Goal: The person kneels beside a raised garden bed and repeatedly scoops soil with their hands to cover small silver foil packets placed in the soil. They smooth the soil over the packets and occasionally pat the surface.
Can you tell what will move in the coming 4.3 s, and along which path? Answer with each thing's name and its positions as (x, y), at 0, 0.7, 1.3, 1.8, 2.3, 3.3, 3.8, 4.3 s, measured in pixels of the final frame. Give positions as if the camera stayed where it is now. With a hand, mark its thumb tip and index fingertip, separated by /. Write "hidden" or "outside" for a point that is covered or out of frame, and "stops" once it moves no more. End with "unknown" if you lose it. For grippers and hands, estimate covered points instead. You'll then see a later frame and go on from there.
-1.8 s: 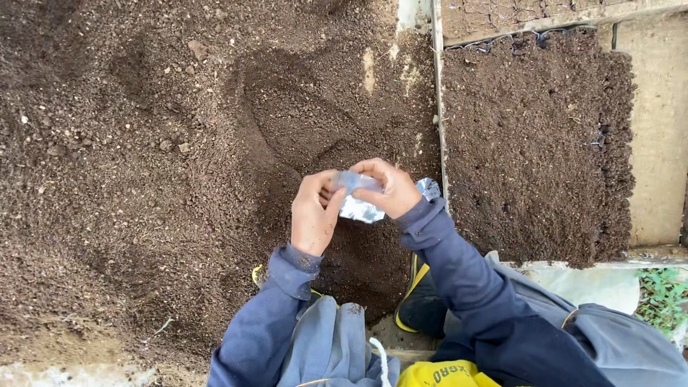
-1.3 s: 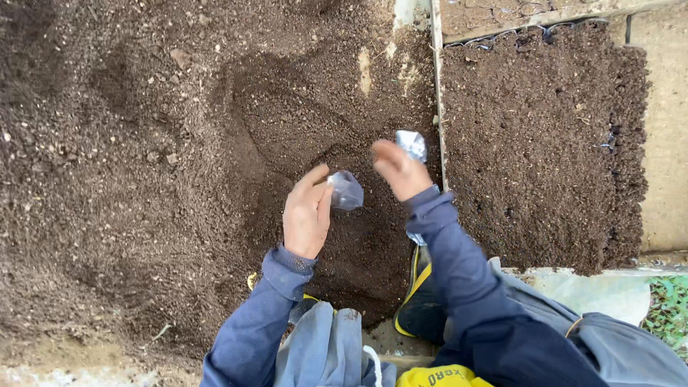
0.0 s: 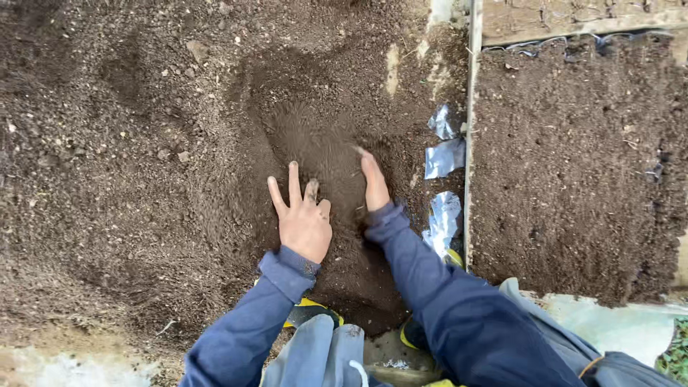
small plastic seedling bag: hidden hidden (311, 196) hidden hidden (316, 214) hidden hidden
left hand: (322, 209)/(321, 213) (315, 195)/(314, 175) (311, 224)/(313, 210) (316, 217)/(311, 201) (325, 218)/(321, 211) (284, 184)/(310, 184) (347, 179)/(359, 168) (337, 199)/(358, 200)
right hand: (372, 165)/(367, 149) (339, 167)/(334, 167) (341, 201)/(331, 183) (355, 186)/(342, 171) (333, 193)/(330, 170) (331, 221)/(326, 196) (510, 156)/(498, 131) unknown

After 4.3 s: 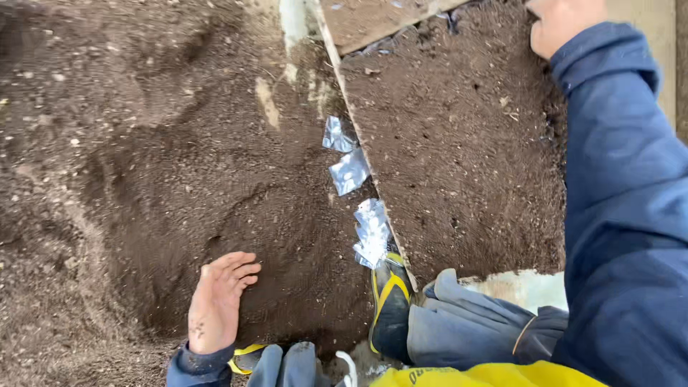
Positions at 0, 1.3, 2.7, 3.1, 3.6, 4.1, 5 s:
small plastic seedling bag: (338, 134) (279, 245) hidden (241, 243) hidden hidden hidden
left hand: (204, 270)/(241, 257) (205, 309)/(205, 308) (209, 273)/(204, 272) (203, 276)/(199, 274) (207, 282)/(197, 257) (188, 288)/(185, 269) (213, 275)/(214, 266)

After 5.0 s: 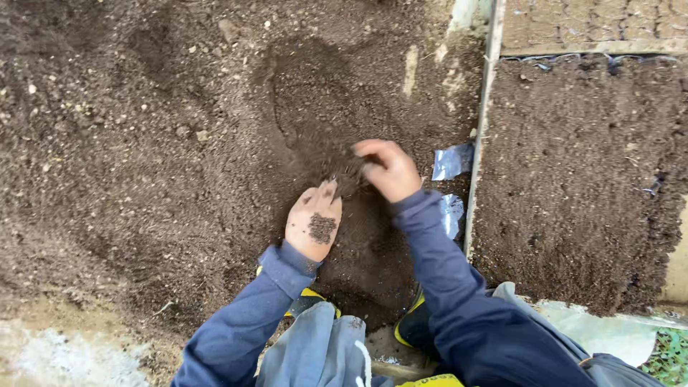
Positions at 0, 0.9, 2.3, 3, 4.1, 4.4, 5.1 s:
small plastic seedling bag: hidden hidden hidden (402, 221) (362, 207) (353, 223) (336, 199)
left hand: (345, 204)/(343, 197) (310, 168)/(339, 170) (359, 187)/(380, 191) (405, 232)/(391, 198) (343, 205)/(345, 210) (350, 240)/(351, 244) (331, 208)/(326, 210)
right hand: (354, 183)/(354, 162) (338, 203)/(336, 187) unknown

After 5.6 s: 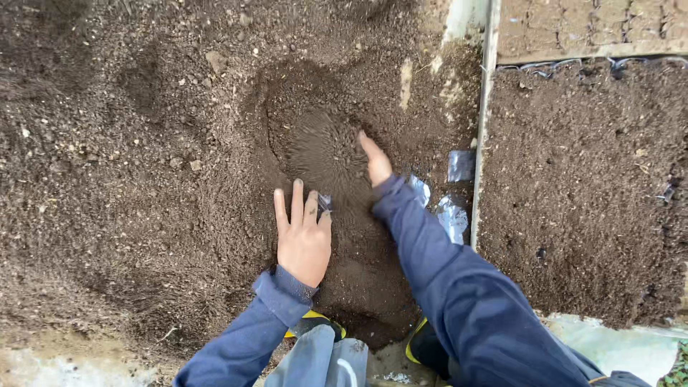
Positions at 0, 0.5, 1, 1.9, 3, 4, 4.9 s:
small plastic seedling bag: (324, 203) (321, 206) hidden hidden (404, 162) outside hidden
left hand: (326, 223)/(323, 222) (314, 229)/(316, 224) (318, 225)/(311, 199) (320, 235)/(315, 212) (368, 158)/(379, 153) outside (659, 153)/(668, 128)
right hand: (365, 140)/(348, 140) (302, 105)/(290, 100) (356, 227)/(349, 203) (358, 182)/(358, 169) (411, 181)/(403, 145) outside (687, 72)/outside

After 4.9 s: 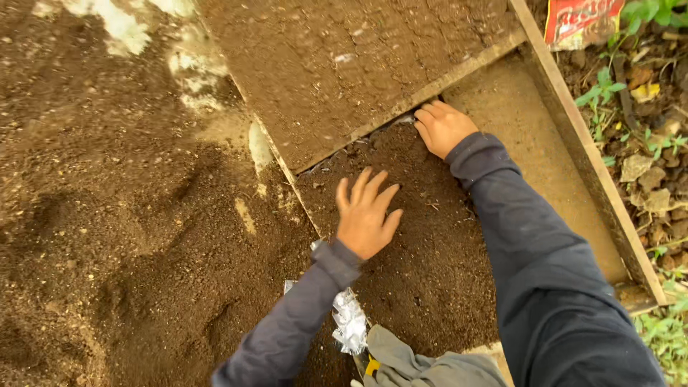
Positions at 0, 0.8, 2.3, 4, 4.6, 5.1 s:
small plastic seedling bag: hidden hidden outside (181, 384) hidden hidden
left hand: (398, 214)/(395, 192) outside outside outside outside/(188, 379) outside/(188, 358)
right hand: (415, 127)/(418, 116) (384, 153)/(389, 140) (209, 377)/(207, 367) (156, 304)/(150, 308) (214, 349)/(203, 333) (213, 353)/(202, 340)

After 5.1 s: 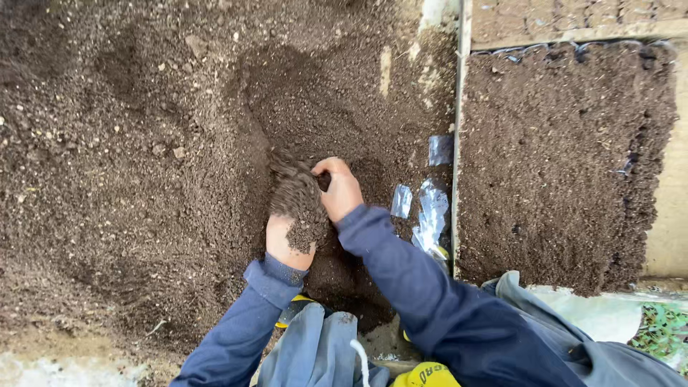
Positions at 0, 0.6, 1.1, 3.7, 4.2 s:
left hand: (328, 219)/(318, 181) (314, 210)/(300, 179) (310, 174)/(316, 162) unknown
right hand: (324, 192)/(321, 172) (317, 187)/(314, 167) (352, 199)/(353, 174) (681, 98)/(670, 76) (660, 144)/(644, 125)

